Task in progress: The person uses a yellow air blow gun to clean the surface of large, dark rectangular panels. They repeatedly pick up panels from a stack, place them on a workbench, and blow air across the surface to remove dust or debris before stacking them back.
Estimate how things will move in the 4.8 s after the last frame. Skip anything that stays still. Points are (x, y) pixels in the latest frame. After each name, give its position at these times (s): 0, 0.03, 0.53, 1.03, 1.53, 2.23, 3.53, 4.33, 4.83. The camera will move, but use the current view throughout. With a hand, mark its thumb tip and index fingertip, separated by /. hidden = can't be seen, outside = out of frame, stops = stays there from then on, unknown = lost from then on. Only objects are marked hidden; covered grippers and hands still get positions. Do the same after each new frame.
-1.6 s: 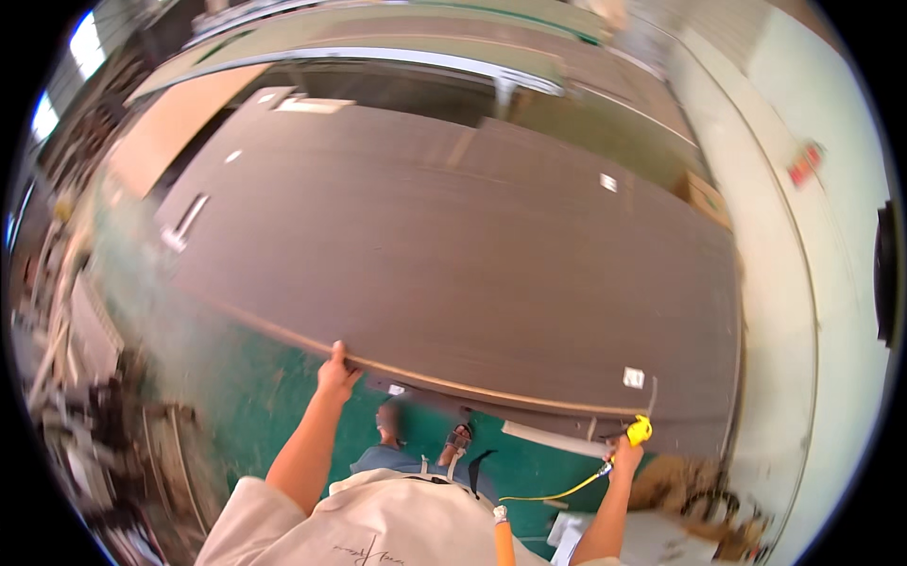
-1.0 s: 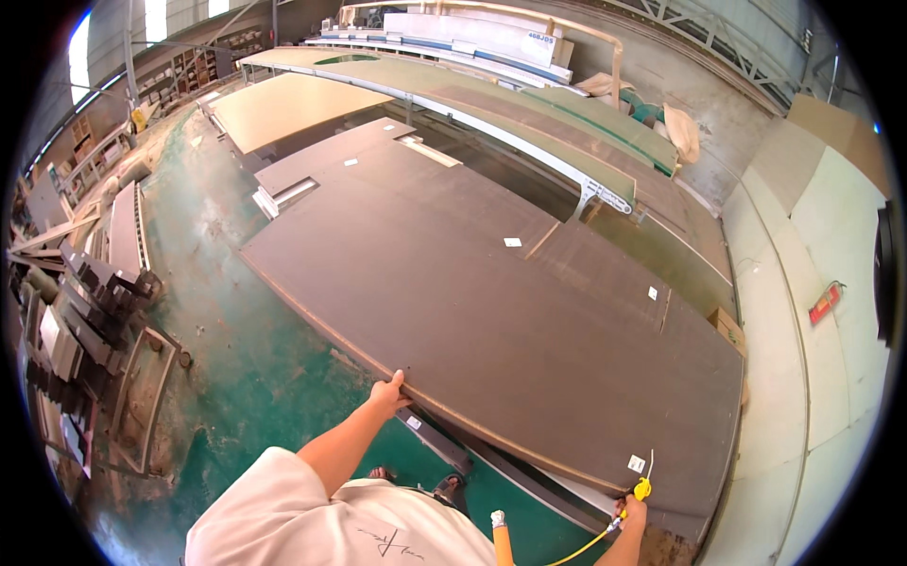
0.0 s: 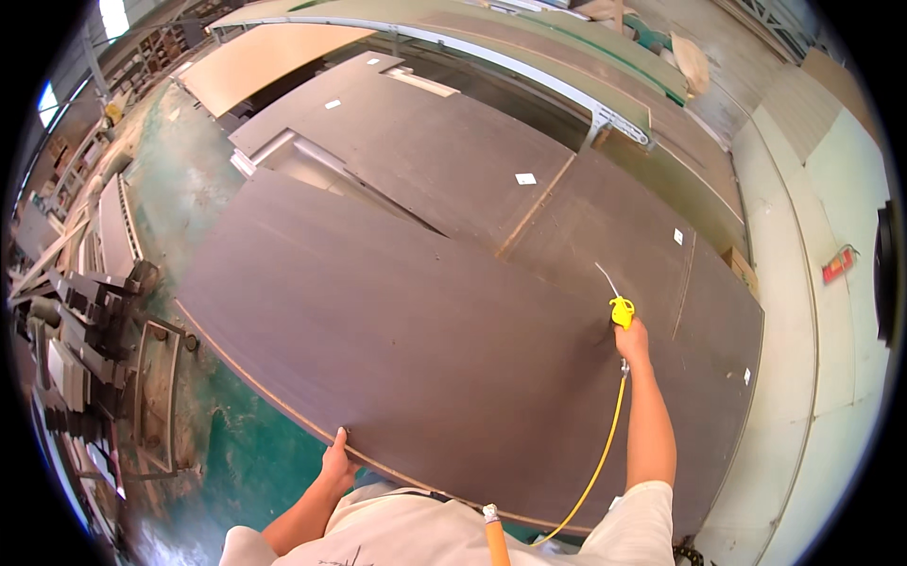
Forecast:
yellow air blow gun: (622, 313) (616, 304) (608, 283) (601, 278) (618, 339) (593, 542) hidden hidden hidden
large dark brown panel: (446, 371) (444, 370) (428, 352) (478, 388) (484, 457) (448, 565) outside outside outside
left hand: (342, 429)/(353, 432) (341, 430)/(352, 432) (346, 433)/(354, 436) (319, 423)/(337, 426) (317, 418)/(331, 424) (298, 478)/(311, 483) outside outside outside
right hand: (619, 326)/(625, 325) (614, 318)/(620, 316) (601, 294)/(611, 304) (606, 310)/(613, 317) (602, 357)/(609, 369) (567, 554)/(573, 552) unknown

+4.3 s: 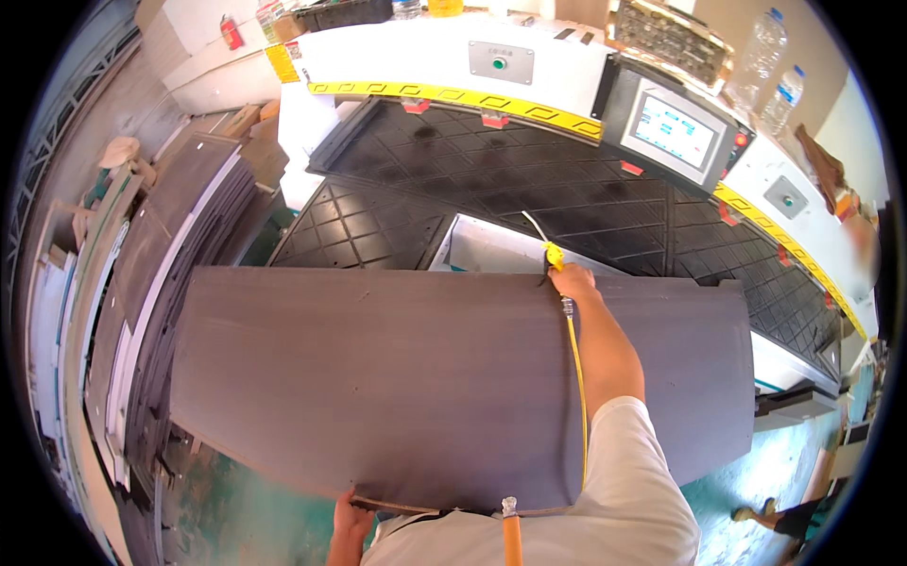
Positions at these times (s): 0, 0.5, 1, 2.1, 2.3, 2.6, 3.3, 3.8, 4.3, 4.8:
yellow air blow gun: (554, 256) (576, 289) (500, 335) (225, 322) (203, 314) (201, 305) (239, 213) (266, 268) (340, 317) (372, 430)
large dark brown panel: (461, 382) (458, 353) (443, 312) (328, 303) (287, 296) (264, 289) (459, 323) stops
left hand: (349, 487)/(361, 482) (359, 439)/(369, 436) (361, 409)/(350, 409) (196, 336)/(208, 337) (189, 327)/(199, 329) (199, 317)/(198, 315) (241, 236)/(232, 234) (266, 212)/(265, 198) (315, 257)/(322, 233) (344, 331)/(356, 305)
right hand: (547, 269)/(564, 274) (579, 293)/(555, 288) (502, 358)/(504, 364) (223, 332)/(236, 332) (199, 321)/(214, 318) (198, 300)/(213, 297) (233, 224)/(246, 224) (264, 267)/(274, 275) (316, 324)/(324, 336) (362, 446)/(370, 450)

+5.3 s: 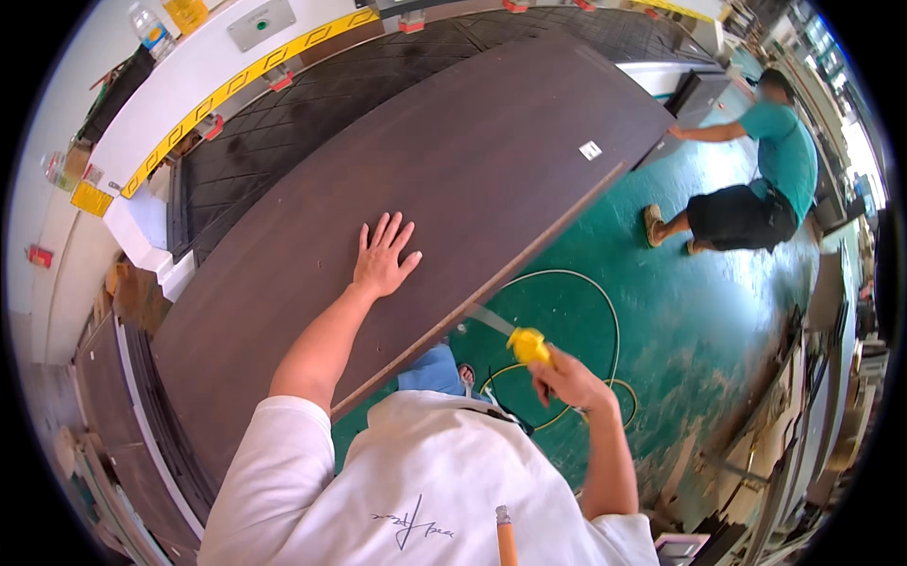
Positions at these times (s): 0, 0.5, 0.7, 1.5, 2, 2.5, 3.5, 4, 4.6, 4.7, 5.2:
yellow air blow gun: (529, 347) (464, 194) (452, 128) (611, 207) (694, 197) (649, 137) (670, 101) (721, 155) (678, 184) (667, 186) (498, 251)
left hand: (415, 254)/(407, 222) (317, 178)/(297, 177) (360, 140)/(341, 133) (509, 112)/(502, 92) (579, 161)/(566, 138) (546, 113)/(524, 98) (587, 58)/(571, 42) (668, 134)/(662, 114) (568, 229)/(538, 200) (540, 258)/(505, 238) (575, 261)/(554, 253)
right hand: (539, 354)/(536, 356) (478, 186)/(481, 197) (454, 136)/(456, 149) (622, 202)/(621, 215) (699, 208)/(696, 209) (657, 146)/(652, 154) (673, 102)/(673, 111) (724, 158)/(721, 166) (687, 190)/(683, 195) (676, 192)/(672, 198) (527, 263)/(503, 256)

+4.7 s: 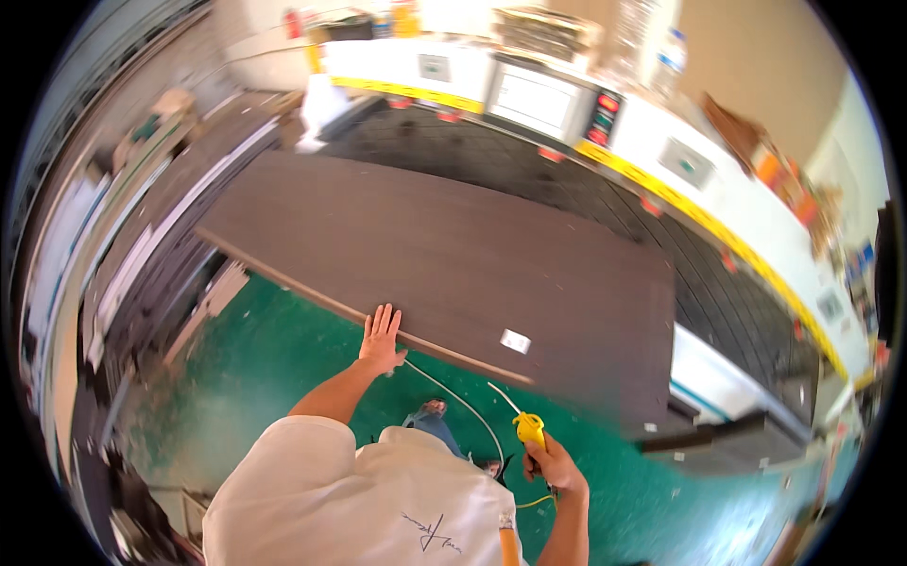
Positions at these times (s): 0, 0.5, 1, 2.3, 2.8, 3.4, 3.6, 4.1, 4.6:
yellow air blow gun: (530, 430) (355, 290) (263, 298) (192, 269) (206, 235) (227, 206) (244, 185) (276, 153) (276, 149)
large dark brown panel: (446, 262) (446, 262) (446, 262) (446, 262) (446, 262) (261, 187) (273, 193) (296, 210) (294, 233)
metal end-cutting pliers: hidden hidden (506, 101) (237, 247) (227, 223) (205, 246) (202, 249) (189, 238) (192, 243)
left hand: (406, 354)/(398, 313) (378, 353)/(390, 344) (286, 295)/(291, 299) (198, 264)/(202, 266) (204, 240)/(207, 245) (220, 215)/(224, 218) (241, 193)/(243, 198) (275, 162)/(279, 165) (276, 158)/(277, 162)
right hand: (527, 442)/(524, 444) (353, 311)/(356, 298) (494, 98)/(500, 94) (233, 250)/(236, 252) (220, 227)/(224, 231) (200, 244)/(205, 248) (198, 244)/(203, 249) (192, 233)/(191, 234) (194, 236)/(196, 241)

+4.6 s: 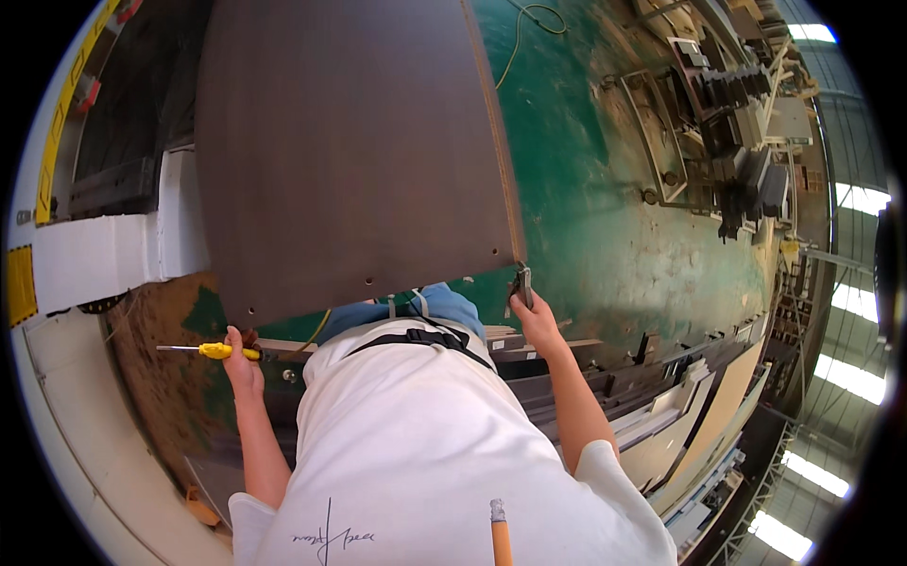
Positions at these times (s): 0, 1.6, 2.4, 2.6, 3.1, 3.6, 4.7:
yellow air blow gun: (217, 350) (211, 356) (373, 331) (395, 345) (398, 341) hidden (490, 136)
large dark brown panel: (347, 71) (329, 83) (300, 13) (302, 31) (301, 4) outside outside
metal end-cutting pliers: (523, 287) (529, 288) (555, 114) (545, 81) outside hidden hidden
left hand: (229, 329)/(238, 329) (224, 330)/(231, 330) (375, 300)/(383, 307) (387, 314)/(397, 315) (402, 323)/(408, 342) (494, 237)/(497, 239) (469, 115)/(481, 123)
right hand: (512, 297)/(510, 295) (523, 294)/(534, 298) (559, 123)/(548, 110) (552, 87)/(536, 79) outside unknown

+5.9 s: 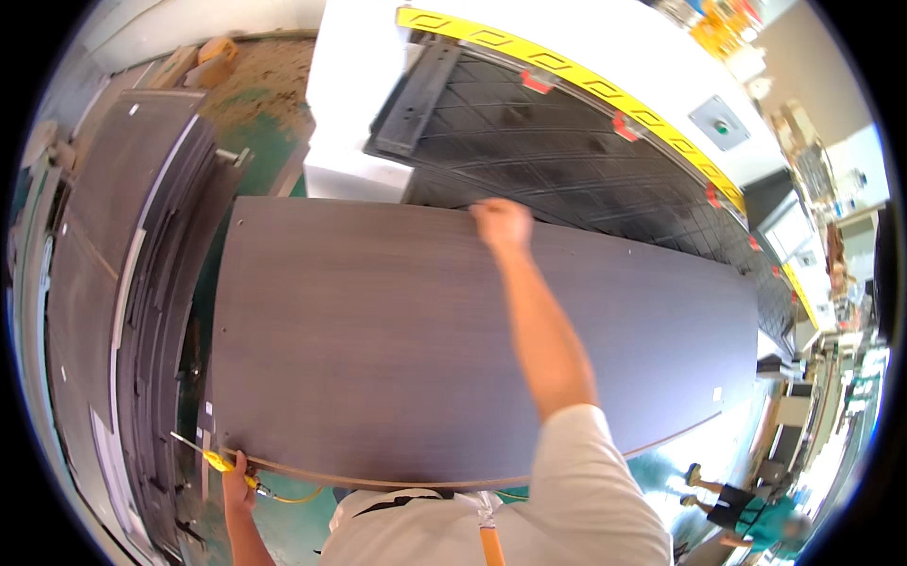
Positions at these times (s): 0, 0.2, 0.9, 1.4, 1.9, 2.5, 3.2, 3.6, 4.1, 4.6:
yellow air blow gun: (218, 461) (219, 461) (225, 448) (235, 446) (232, 448) (286, 535) (365, 561) outside (423, 560) (521, 550)
flat metal scraper blade: (479, 207) (617, 253) (261, 193) (292, 197) (254, 226) (224, 319) (217, 434) (306, 457) (369, 456) (521, 462)
left hand: (238, 454)/(240, 458) (241, 453)/(240, 454) (244, 457)/(244, 456) (247, 460)/(248, 457) (247, 455)/(249, 447) (294, 524)/(300, 524) (367, 552)/(364, 548) (420, 560)/(414, 557) (429, 552)/(421, 550) (529, 540)/(521, 539)
right hand: (478, 215)/(480, 216) (612, 251)/(615, 252) (265, 197)/(272, 199) (294, 197)/(304, 199) (251, 235)/(253, 232) (225, 322)/(227, 321) (228, 440)/(226, 439) (312, 453)/(312, 458) (379, 457)/(378, 456) (537, 460)/(537, 462)

